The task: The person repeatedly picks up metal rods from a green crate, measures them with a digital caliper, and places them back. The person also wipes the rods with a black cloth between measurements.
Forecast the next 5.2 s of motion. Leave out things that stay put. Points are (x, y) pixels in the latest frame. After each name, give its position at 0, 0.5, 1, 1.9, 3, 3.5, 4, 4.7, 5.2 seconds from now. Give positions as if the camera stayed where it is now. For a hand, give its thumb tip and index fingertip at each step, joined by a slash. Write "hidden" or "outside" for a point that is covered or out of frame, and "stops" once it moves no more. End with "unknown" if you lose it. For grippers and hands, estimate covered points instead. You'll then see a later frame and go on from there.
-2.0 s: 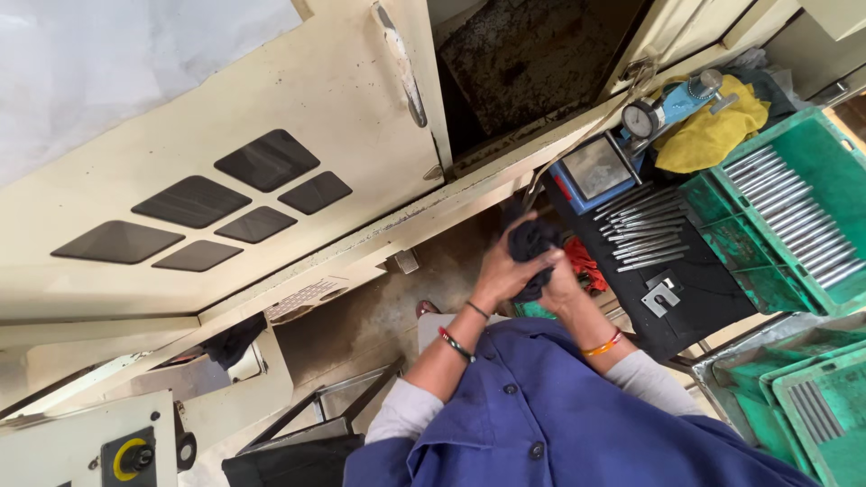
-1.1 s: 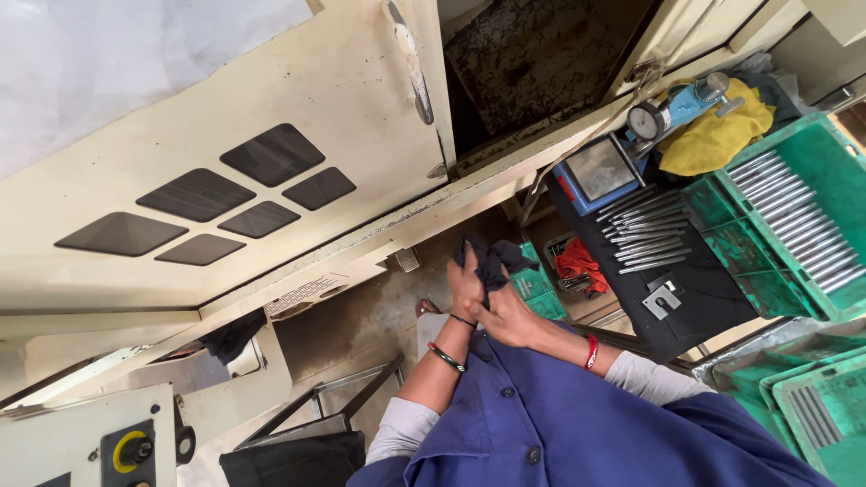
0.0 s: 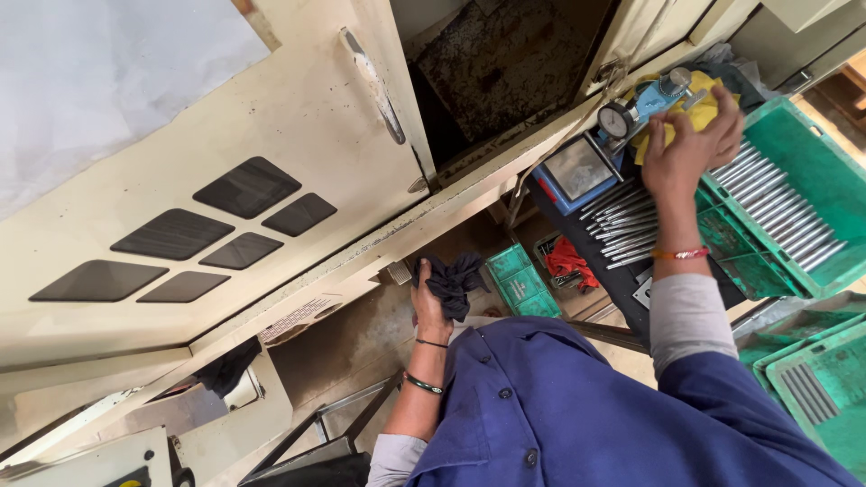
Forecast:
black cloth: (453, 283) (449, 259) (439, 290) (340, 289) (415, 267) (427, 231) (448, 196) (650, 191) (640, 226)
steel rod: (631, 260) (631, 260) (631, 260) (631, 260) (631, 260) (631, 260) (631, 260) (631, 260) (606, 172)
cream sliding machine door: (200, 142) (200, 142) (200, 142) (200, 142) (200, 142) (200, 142) (200, 142) (196, 111) (204, 112)
left hand: (424, 262)/(435, 262) (419, 241)/(431, 243) (414, 271)/(426, 272) (312, 277)/(338, 263) (380, 250)/(415, 252) (415, 252)/(448, 242) (398, 131)/(392, 120) outside/(378, 18) outside/(385, 17)
right hand: (657, 131)/(657, 127) (502, 272)/(493, 253) (470, 284)/(471, 229) (480, 214)/(404, 213) (414, 288)/(412, 271) (431, 230)/(431, 224) (482, 147)/(477, 170) (642, 206)/(661, 191) (595, 202)/(621, 189)

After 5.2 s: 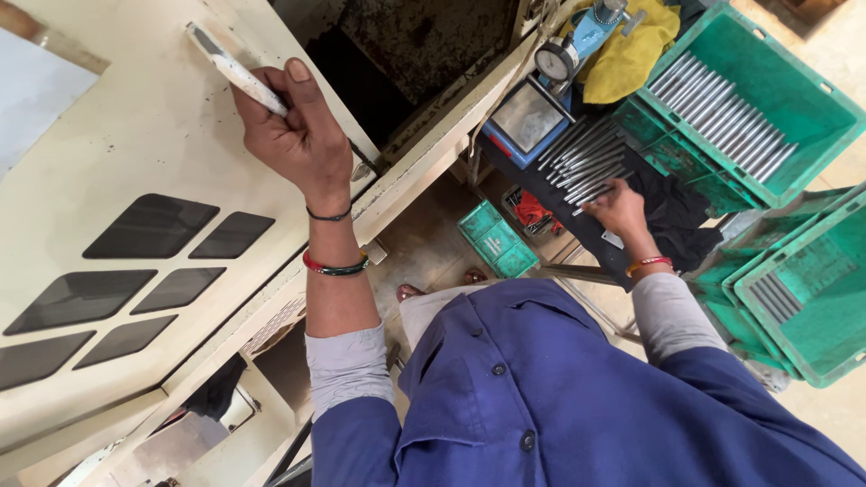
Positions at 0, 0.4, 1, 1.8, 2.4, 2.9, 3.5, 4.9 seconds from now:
steel rod: (602, 193) (584, 212) (580, 214) (476, 252) (426, 221) (255, 87) (199, 62) (156, 75)
cream sliding machine door: (119, 187) (101, 226) (75, 229) (40, 253) outside outside outside outside
left hand: (294, 68)/(295, 88) (265, 133)/(266, 152) (241, 141)/(243, 162) (245, 170)/(238, 192) (99, 200)/(84, 207) outside outside outside
right hand: (586, 206)/(612, 185) (557, 231)/(599, 207) (551, 230)/(595, 211) (431, 290)/(447, 285) (313, 307)/(325, 305) outside outside outside

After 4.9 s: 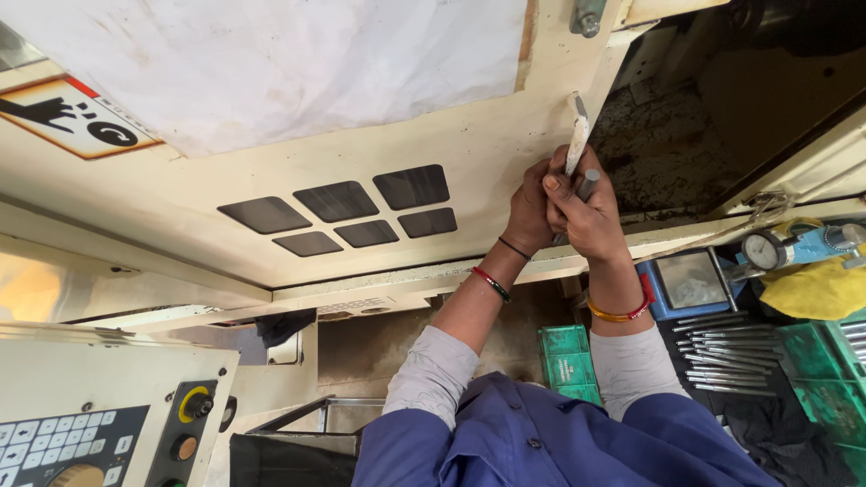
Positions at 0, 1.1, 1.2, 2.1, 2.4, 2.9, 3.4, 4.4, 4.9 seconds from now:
steel rod: (576, 206) (573, 215) (573, 215) (574, 219) (571, 219) (572, 220) (575, 225) (576, 244) (572, 243)
cream sliding machine door: (332, 139) (330, 148) (330, 147) (330, 152) (328, 153) (328, 154) (333, 158) (338, 175) (337, 175)
left hand: (578, 199)/(551, 164) (574, 201)/(548, 172) (571, 199)/(546, 171) (571, 200)/(549, 172) (570, 201)/(545, 172) (571, 200)/(546, 172) (573, 206)/(546, 177) (577, 223)/(548, 189) (574, 219)/(548, 189)
right hand: (551, 177)/(555, 169) (550, 186)/(553, 178) (548, 186)/(552, 176) (551, 189)/(553, 180) (549, 191)/(551, 182) (549, 191)/(551, 183) (552, 195)/(555, 187) (555, 217)/(558, 206) (552, 216)/(555, 205)

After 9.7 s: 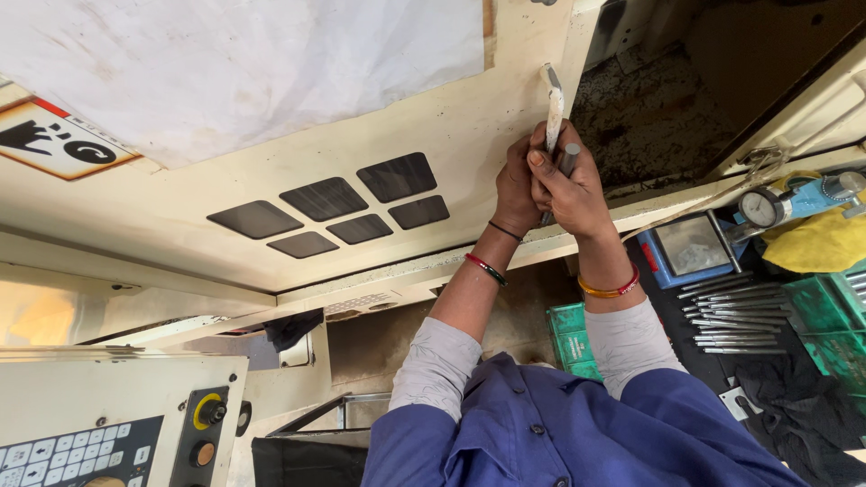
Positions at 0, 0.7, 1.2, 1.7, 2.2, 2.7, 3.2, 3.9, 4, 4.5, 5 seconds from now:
steel rod: (560, 181) (559, 179) (557, 177) (557, 174) (556, 172) (552, 173) (537, 224) (582, 229) (572, 234) (456, 160) (390, 100)
cream sliding machine door: (315, 133) (314, 131) (312, 130) (310, 129) (308, 128) (307, 128) (296, 161) (317, 157) (308, 162) (170, 141) (65, 78)
left hand: (559, 164)/(531, 140) (559, 163)/(532, 137) (556, 160)/(530, 136) (556, 158)/(527, 133) (553, 155)/(527, 130) (552, 157)/(524, 130) (531, 177)/(514, 149) (565, 174)/(540, 141) (556, 177)/(533, 143) (412, 154)/(387, 142) (256, 139)/(276, 139)
right hand: (536, 154)/(536, 146) (536, 151)/(536, 143) (534, 148)/(532, 140) (532, 146)/(531, 137) (531, 144)/(529, 134) (527, 145)/(525, 136) (514, 193)/(511, 160) (563, 196)/(558, 157) (549, 201)/(545, 163) (438, 124)/(435, 121) (380, 54)/(408, 64)

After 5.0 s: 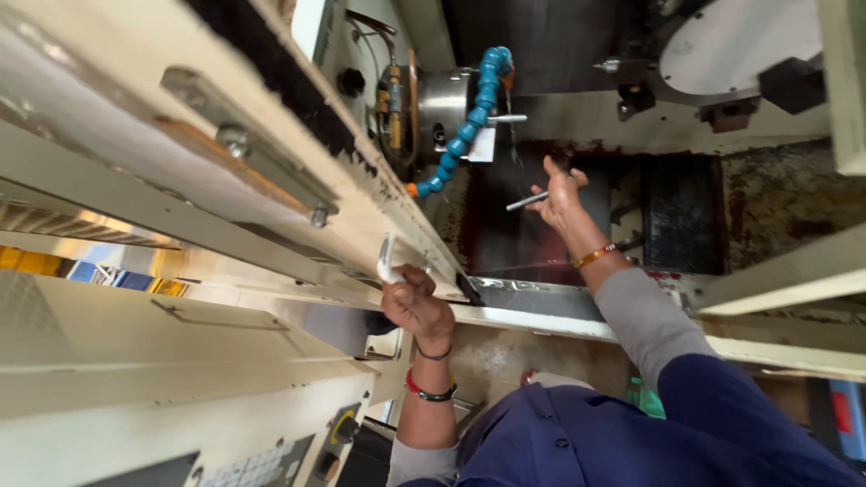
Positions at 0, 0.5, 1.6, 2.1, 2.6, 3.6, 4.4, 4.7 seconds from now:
steel rod: (536, 198) (512, 127) (491, 158) (492, 169) (491, 169) (570, 78) (592, 125) (592, 208)
cream sliding machine door: (230, 189) (172, 166) (157, 181) (165, 185) (172, 189) (205, 180) (231, 160) (241, 170)
left hand: (398, 295)/(414, 274) (341, 263)/(360, 266) (333, 283)/(351, 275) (331, 281)/(351, 282) (336, 280)/(356, 276) (367, 257)/(379, 267) (403, 253)/(412, 260) (418, 271)/(428, 275)
right hand: (547, 151)/(571, 162) (507, 77)/(516, 86) (495, 106)/(526, 88) (497, 128)/(527, 98) (496, 128)/(527, 99) (615, 17)/(606, 40) (592, 64)/(587, 59) (564, 151)/(569, 162)

